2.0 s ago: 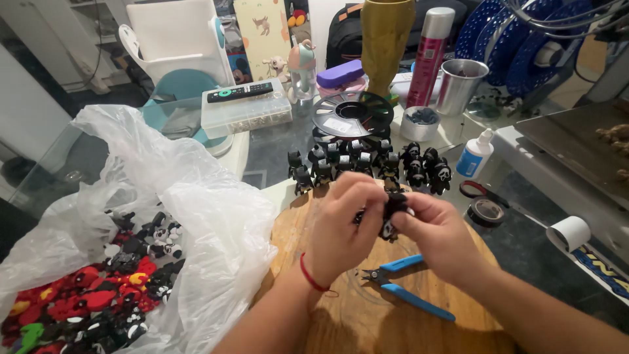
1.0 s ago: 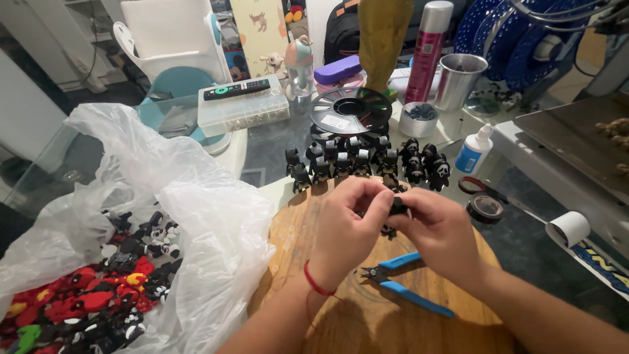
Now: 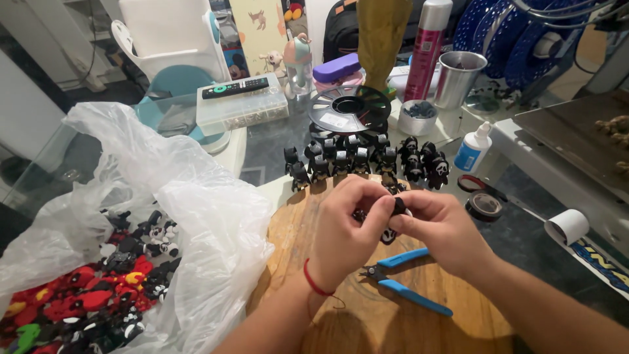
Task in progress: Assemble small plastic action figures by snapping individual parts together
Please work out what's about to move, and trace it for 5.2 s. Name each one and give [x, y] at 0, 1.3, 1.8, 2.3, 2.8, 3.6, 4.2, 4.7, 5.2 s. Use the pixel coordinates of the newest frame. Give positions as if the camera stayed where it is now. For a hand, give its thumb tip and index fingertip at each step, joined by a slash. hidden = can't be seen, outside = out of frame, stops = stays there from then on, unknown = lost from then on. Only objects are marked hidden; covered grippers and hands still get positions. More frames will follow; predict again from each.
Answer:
black figure with white ghost mask: [395, 214] [392, 208] [398, 205] [397, 200] [396, 209] [400, 210] [396, 204] [395, 212] [391, 206]
left hand: [390, 196]/[389, 196] [385, 193]/[388, 192] [390, 198]/[390, 195] [399, 208]/[393, 188] [387, 197]/[388, 190] [396, 202]/[392, 198] [393, 205]/[390, 192] [388, 209]/[394, 203] [396, 206]/[391, 194]

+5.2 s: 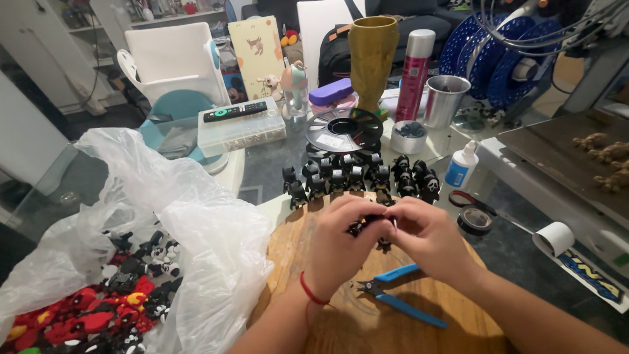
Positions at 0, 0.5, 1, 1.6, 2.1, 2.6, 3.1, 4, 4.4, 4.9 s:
black figure with white ghost mask: [385, 220] [384, 222] [388, 219] [388, 220] [386, 228] [387, 225] [387, 224] [385, 224] [385, 220] [393, 207]
left hand: [390, 220]/[384, 209] [373, 211]/[384, 206] [382, 218]/[381, 215] [372, 211]/[378, 216] [359, 196]/[360, 194] [365, 203]/[374, 191] [376, 211]/[371, 196] [377, 211]/[380, 208] [391, 223]/[387, 208] [387, 223]/[387, 200]
right hand: [383, 224]/[379, 221] [388, 227]/[382, 218] [386, 222]/[382, 216] [384, 226]/[380, 219] [381, 232]/[379, 225] [382, 228]/[378, 223] [384, 229]/[379, 221] [383, 233]/[378, 221] [388, 225]/[382, 218] [387, 217]/[388, 194]

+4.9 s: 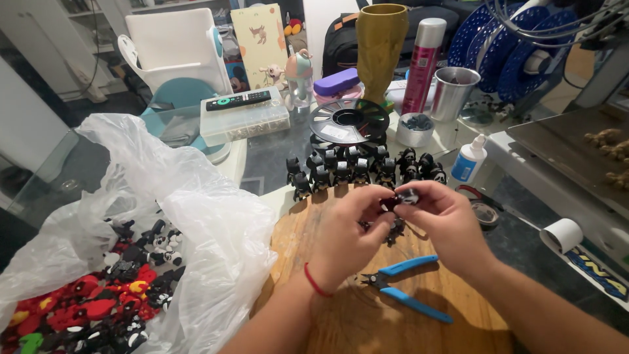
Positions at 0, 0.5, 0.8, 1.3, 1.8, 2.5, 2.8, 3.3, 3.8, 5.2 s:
left hand: [393, 216]/[393, 192] [392, 207]/[392, 196] [390, 206]/[394, 203] [393, 214]/[395, 210] [390, 207]/[391, 208] [386, 202]/[387, 194] [392, 208]/[390, 198] [393, 212]/[389, 201] [389, 211]/[390, 203] [396, 213]/[394, 206]
right hand: [393, 210]/[395, 187] [406, 200]/[399, 179] [402, 206]/[394, 181] [410, 199]/[407, 173] [405, 207]/[404, 172] [405, 209]/[412, 176] [404, 208]/[413, 179] [406, 210]/[412, 178] [397, 215]/[416, 180] [408, 204]/[416, 175]

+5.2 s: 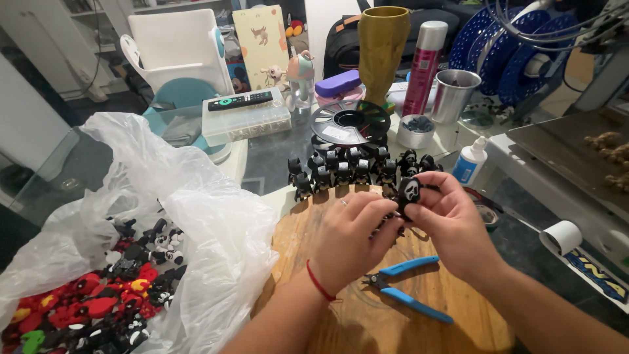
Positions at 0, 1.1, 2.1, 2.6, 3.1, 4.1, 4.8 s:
black figure with white ghost mask: [408, 197] [402, 197] [386, 188] [386, 191] [386, 194] [408, 197] [406, 201]
left hand: [398, 215]/[396, 208] [394, 213]/[395, 211] [401, 205]/[392, 193] unknown
right hand: [410, 207]/[418, 178] [408, 209]/[414, 183] [392, 204]/[383, 190] unknown

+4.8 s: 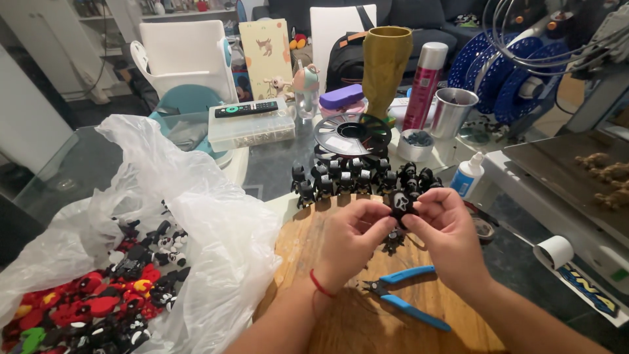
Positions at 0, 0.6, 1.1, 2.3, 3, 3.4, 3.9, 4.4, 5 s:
black figure with white ghost mask: [400, 206] [392, 213] [397, 209] [400, 206] [401, 204] [403, 207] [390, 214] [389, 215] [393, 220]
left hand: [393, 221]/[392, 216] [392, 225]/[383, 208] [395, 224]/[383, 204] [399, 227]/[401, 234] [399, 226]/[401, 226] [390, 222]/[392, 219] [382, 215]/[378, 201] [381, 213]/[384, 195] [390, 217]/[391, 199]
right hand: [406, 216]/[421, 204] [398, 224]/[415, 201] [410, 214]/[423, 197] [411, 215]/[417, 202] [411, 214]/[418, 202] [411, 215]/[418, 202] [398, 224]/[414, 200] [402, 215]/[397, 206] [406, 213]/[399, 212]

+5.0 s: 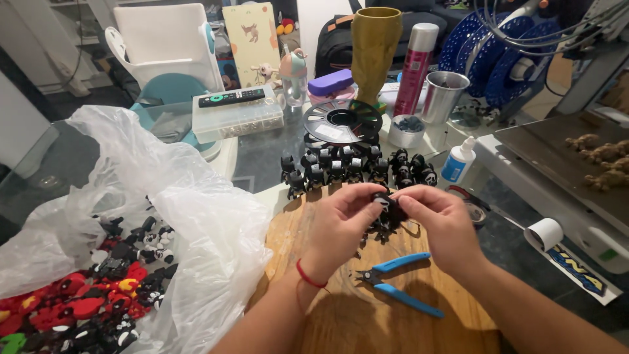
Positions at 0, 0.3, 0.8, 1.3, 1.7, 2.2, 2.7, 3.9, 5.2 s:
black figure with white ghost mask: [385, 206] [377, 197] [382, 204] [385, 200] [388, 206] [386, 203] [400, 203] stops
left hand: [382, 204]/[383, 186] [373, 197]/[368, 168] [375, 200]/[375, 172] [380, 196]/[378, 185] [382, 216]/[384, 203] [382, 217]/[381, 189] [396, 225]/[383, 194] [399, 218]/[391, 202] [403, 221]/[395, 209]
right hand: [399, 200]/[391, 199] [410, 189]/[400, 176] [397, 198]/[388, 189] [396, 197]/[388, 182] [400, 203]/[386, 197] [395, 208]/[384, 195] [402, 204]/[401, 189] [410, 193]/[409, 185] [410, 197]/[413, 186]

